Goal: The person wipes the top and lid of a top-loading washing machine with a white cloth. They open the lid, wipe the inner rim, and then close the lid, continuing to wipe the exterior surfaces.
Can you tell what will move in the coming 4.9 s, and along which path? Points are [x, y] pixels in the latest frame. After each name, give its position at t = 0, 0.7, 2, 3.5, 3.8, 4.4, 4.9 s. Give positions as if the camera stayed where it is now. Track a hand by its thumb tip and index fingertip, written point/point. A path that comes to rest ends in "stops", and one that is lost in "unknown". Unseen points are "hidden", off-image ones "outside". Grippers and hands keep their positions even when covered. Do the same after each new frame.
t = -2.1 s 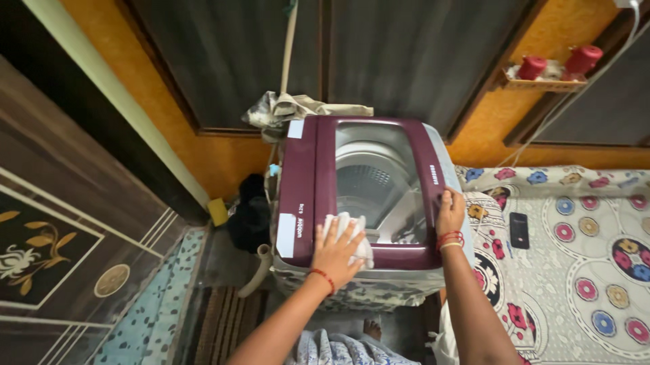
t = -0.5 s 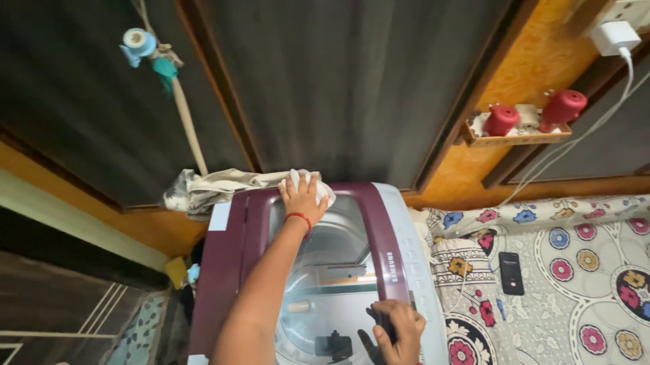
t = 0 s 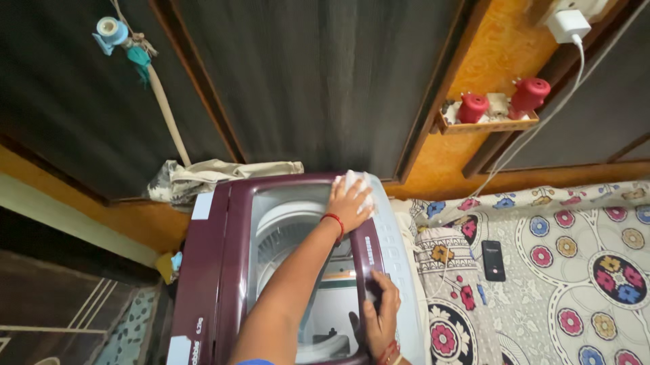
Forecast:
white cloth: [353, 193] [389, 288] [209, 355] [254, 191] [296, 217] [333, 313] [301, 324]
left hand: [371, 209]/[371, 188] [398, 321]/[406, 298] outside/[201, 340] [279, 204]/[260, 177] [318, 236]/[309, 207] [354, 357]/[347, 304] [270, 328]/[253, 293]
right hand: [365, 302]/[376, 275] [426, 306]/[428, 292] [271, 337]/[279, 310] [338, 304]/[359, 270] [344, 294]/[353, 262] [357, 279]/[367, 257] [280, 330]/[285, 304]

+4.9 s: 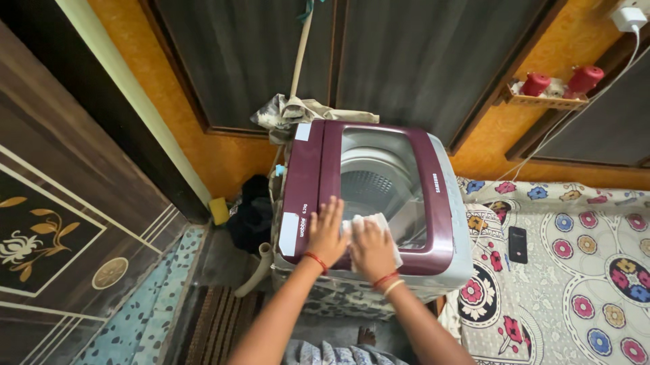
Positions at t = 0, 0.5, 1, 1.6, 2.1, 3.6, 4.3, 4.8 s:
white cloth: [372, 236] [363, 217] [348, 169] [355, 142] [406, 149] [360, 250] [421, 262] [421, 201]
left hand: [350, 232]/[340, 203] [343, 223]/[334, 202] [353, 210]/[334, 187] [349, 206]/[333, 185] [350, 205]/[333, 185] [339, 211]/[337, 197] [349, 232]/[331, 204] [371, 227]/[347, 197]
right hand: [355, 239]/[361, 220] [344, 227]/[341, 202] [334, 176]/[332, 156] [342, 142]/[344, 126] [390, 145]/[397, 132] [336, 253]/[342, 234] [407, 274]/[413, 249] [409, 205]/[417, 185]

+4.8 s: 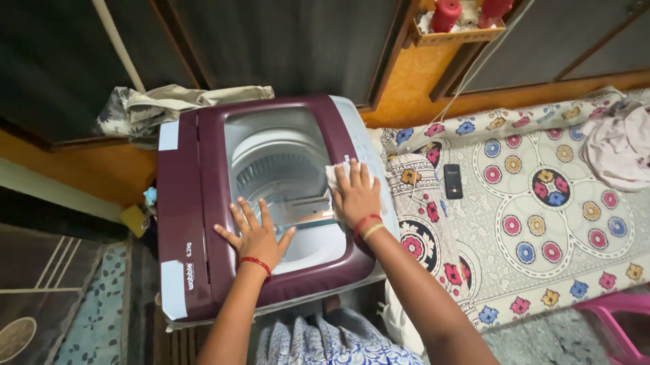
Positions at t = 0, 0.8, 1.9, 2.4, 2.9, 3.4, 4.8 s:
white cloth: [346, 184] [313, 111] [261, 177] [333, 169] [264, 245] [290, 277] [375, 172]
left hand: [294, 230]/[259, 200] [249, 212]/[213, 190] [226, 216]/[209, 193] [232, 214]/[210, 192] [230, 229]/[221, 205] [236, 245]/[227, 220] [340, 236]/[306, 195]
right hand: [334, 191]/[339, 166] [291, 107]/[302, 89] [253, 203]/[235, 184] [310, 178]/[316, 152] [237, 264]/[237, 236] [282, 300]/[262, 287] [367, 180]/[363, 163]

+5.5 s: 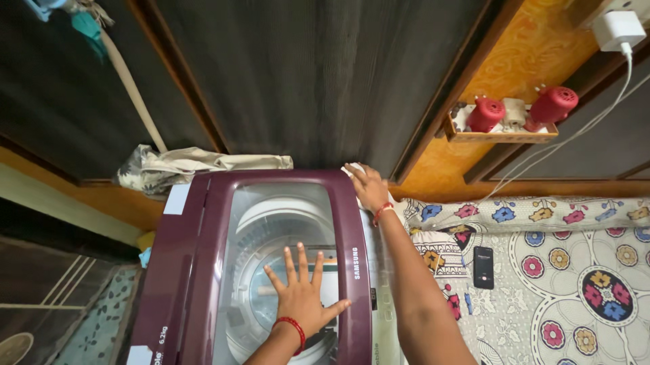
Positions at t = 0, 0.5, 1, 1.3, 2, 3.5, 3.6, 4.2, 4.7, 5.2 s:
white cloth: [361, 175] [378, 227] [383, 327] outside [315, 352] [244, 208] [242, 221] [236, 335] outside [299, 331]
left hand: [349, 302]/[318, 252] [347, 309]/[316, 254] [332, 326]/[313, 271] outside/[311, 310] [238, 344]/[220, 301] [236, 312]/[197, 277] [235, 308]/[196, 275] [190, 302]/[181, 271] [219, 303]/[199, 271] [233, 312]/[206, 277]
right hand: [352, 179]/[347, 166] [366, 233]/[362, 215] [372, 340]/[370, 313] outside outside/[305, 334] [222, 218]/[227, 191] [219, 232]/[222, 204] outside/[196, 342] outside [270, 354]/[269, 317]

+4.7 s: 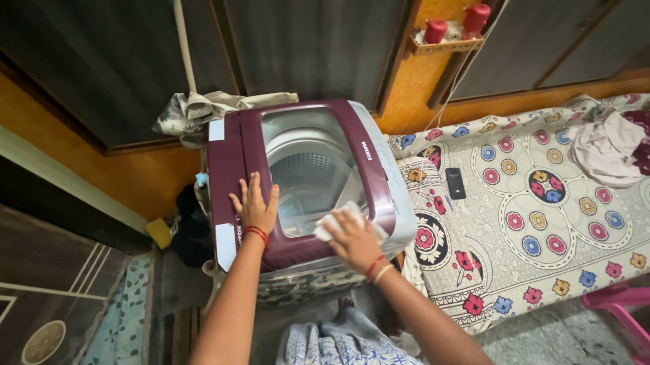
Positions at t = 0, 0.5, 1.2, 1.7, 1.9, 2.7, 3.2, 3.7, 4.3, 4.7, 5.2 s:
white cloth: [346, 225] [338, 196] [285, 132] [322, 113] [338, 116] [371, 172] [356, 213] [303, 198] [280, 140] [307, 119] [340, 154]
left hand: [277, 189]/[255, 173] [288, 193]/[262, 176] [292, 196]/[262, 177] [289, 198]/[264, 181] [289, 197]/[265, 181] [295, 202]/[271, 183] [291, 198]/[268, 181] [290, 198]/[270, 181] [293, 196]/[262, 176] [290, 195]/[262, 177] [291, 194]/[268, 177]
right hand: [331, 243]/[324, 221] [321, 215]/[315, 192] [266, 143]/[264, 125] [301, 116]/[304, 99] [318, 115]/[324, 100] [351, 175]/[360, 155] [336, 219]/[342, 199] [285, 219]/[281, 195] [260, 149]/[259, 128] [286, 121]/[289, 104] [318, 158]/[321, 139]

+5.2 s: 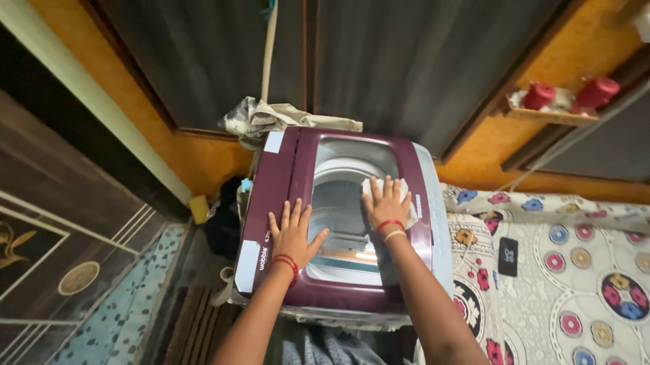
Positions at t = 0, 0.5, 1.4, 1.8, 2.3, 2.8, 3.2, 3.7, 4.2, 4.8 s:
white cloth: [389, 199] [370, 257] [333, 164] [366, 156] [393, 195] [368, 244] [335, 213] [352, 162] [389, 182] [370, 240]
right hand: [364, 196]/[373, 177] [342, 260]/[356, 236] [308, 167]/[316, 146] [342, 151]/[350, 134] [368, 191]/[379, 173] [338, 248]/[352, 223] [309, 222]/[313, 195] [327, 163]/[335, 145] [363, 179]/[373, 161] [340, 244]/[354, 218]

